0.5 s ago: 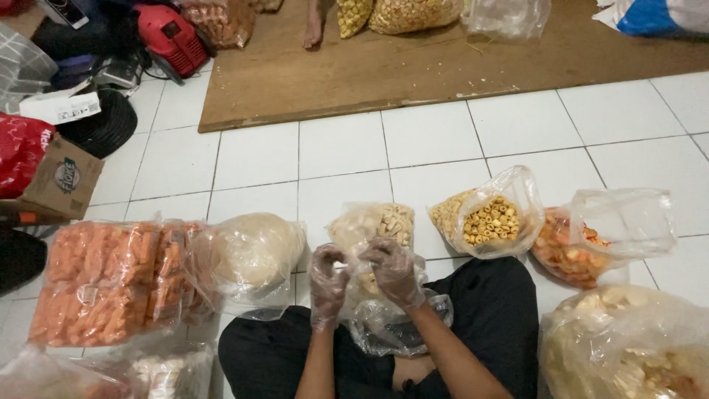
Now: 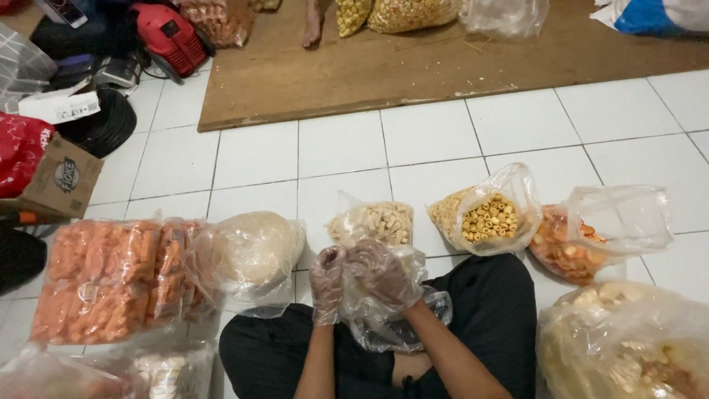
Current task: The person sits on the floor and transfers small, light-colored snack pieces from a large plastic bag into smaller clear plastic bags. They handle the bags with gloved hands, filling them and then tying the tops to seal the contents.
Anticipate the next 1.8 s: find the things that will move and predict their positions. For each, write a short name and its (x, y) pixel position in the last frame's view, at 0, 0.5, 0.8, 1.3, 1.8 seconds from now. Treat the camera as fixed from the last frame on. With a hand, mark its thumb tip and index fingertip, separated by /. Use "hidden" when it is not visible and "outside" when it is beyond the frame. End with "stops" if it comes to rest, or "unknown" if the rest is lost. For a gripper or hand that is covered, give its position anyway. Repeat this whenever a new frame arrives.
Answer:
left hand: (351, 253)/(342, 249) (354, 254)/(345, 247) (368, 257)/(357, 251) (355, 254)/(350, 260) (342, 257)/(345, 268)
right hand: (356, 268)/(360, 267) (358, 253)/(364, 254) (357, 253)/(361, 255) (362, 253)/(373, 258) (359, 263)/(356, 242)

